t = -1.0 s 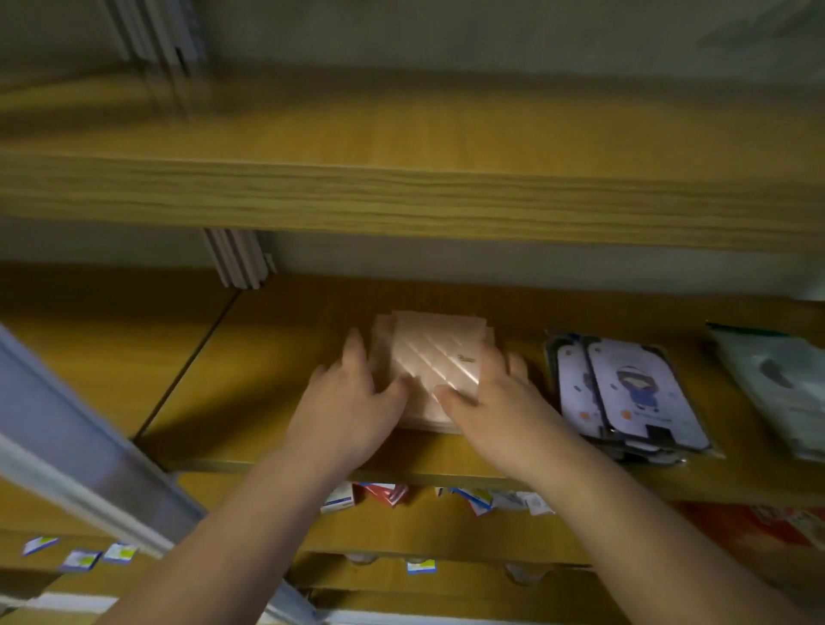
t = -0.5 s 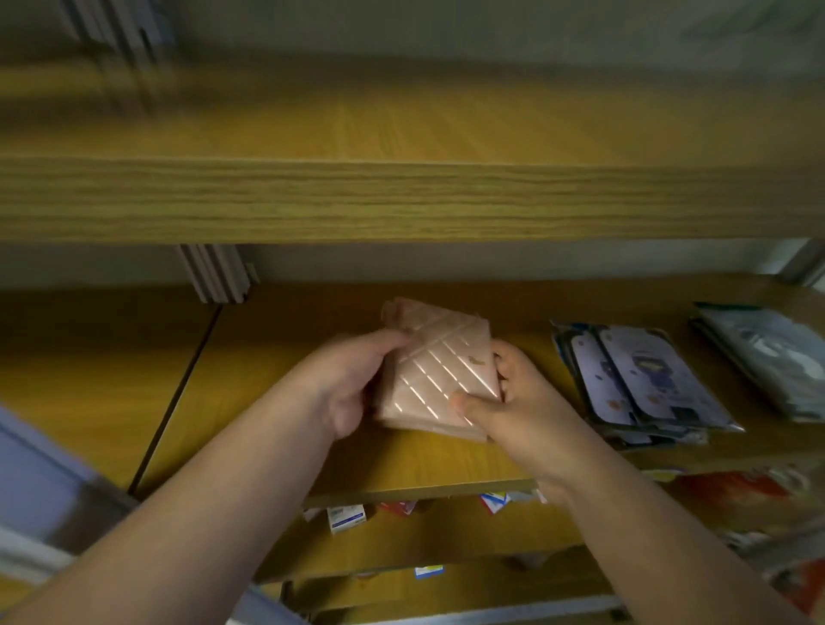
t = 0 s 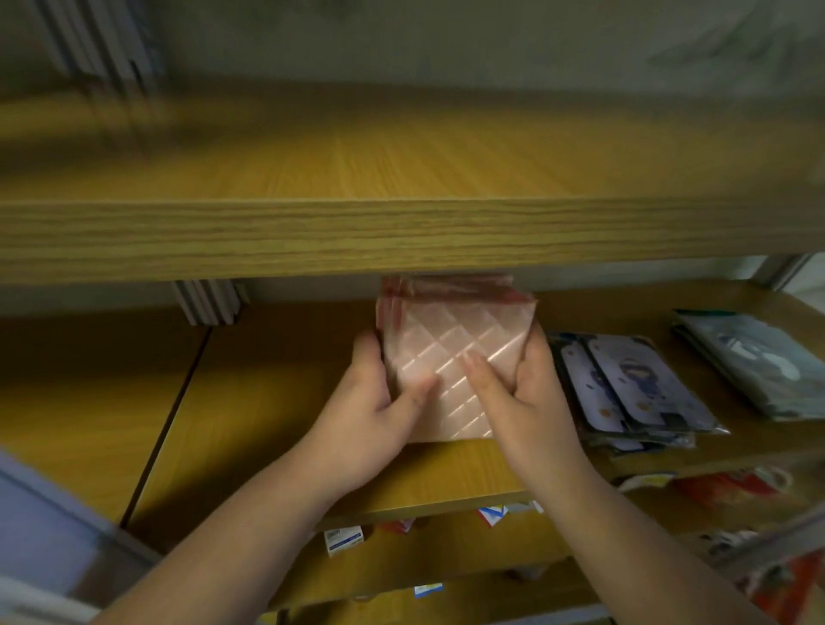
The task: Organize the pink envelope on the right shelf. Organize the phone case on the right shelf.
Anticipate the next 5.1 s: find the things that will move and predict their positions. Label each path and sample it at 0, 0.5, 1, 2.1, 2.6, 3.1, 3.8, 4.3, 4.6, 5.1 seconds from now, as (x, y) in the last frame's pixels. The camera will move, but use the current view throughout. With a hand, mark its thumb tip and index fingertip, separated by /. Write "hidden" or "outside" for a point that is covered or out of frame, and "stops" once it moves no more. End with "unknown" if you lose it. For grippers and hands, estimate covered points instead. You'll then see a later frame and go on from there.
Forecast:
stack of pink quilted envelopes: (452, 361) (458, 375) (427, 381) (414, 380) stops
stack of purple cartoon phone cases: (634, 387) (634, 387) (634, 387) (641, 382) (664, 368) (660, 356) (593, 370) (583, 376) stops
left hand: (436, 377)/(412, 334) (439, 408)/(409, 344) (422, 371)/(393, 370) (613, 364)/(607, 372) (676, 375)/(639, 346) (651, 389)/(632, 333) (606, 371)/(582, 395) (713, 336)/(657, 302) (773, 350)/(714, 319) (793, 357)/(756, 344)
right hand: (462, 358)/(486, 309) (459, 397)/(492, 334) (434, 350)/(475, 342) (657, 388)/(645, 360) (685, 349)/(639, 348) (694, 378)/(679, 333) (601, 357)/(601, 379) (724, 351)/(710, 318) outside/(824, 321) outside/(821, 360)

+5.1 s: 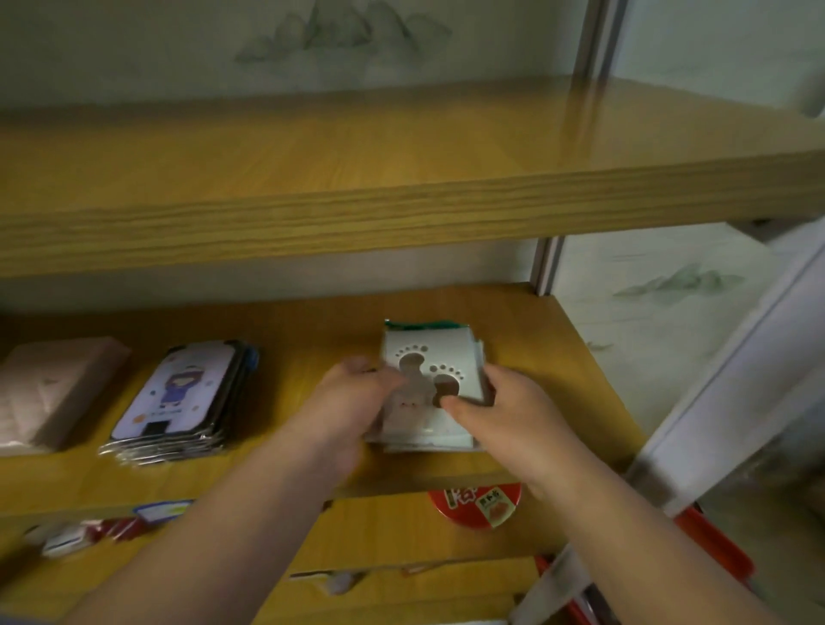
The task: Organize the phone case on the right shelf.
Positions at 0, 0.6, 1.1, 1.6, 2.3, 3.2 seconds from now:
stack of footprint-print packets: (431, 385) (443, 350) (444, 351) (451, 347) (451, 361) (452, 374)
left hand: (411, 378)/(398, 361) (436, 357)/(414, 326) (433, 389)/(404, 334) (444, 383)/(408, 322) (448, 360)/(414, 350) (414, 357)/(376, 337)
right hand: (442, 398)/(445, 382) (459, 347)/(462, 315) (455, 378)/(472, 325) (458, 377)/(479, 321) (456, 362)/(470, 354) (475, 352)/(507, 320)

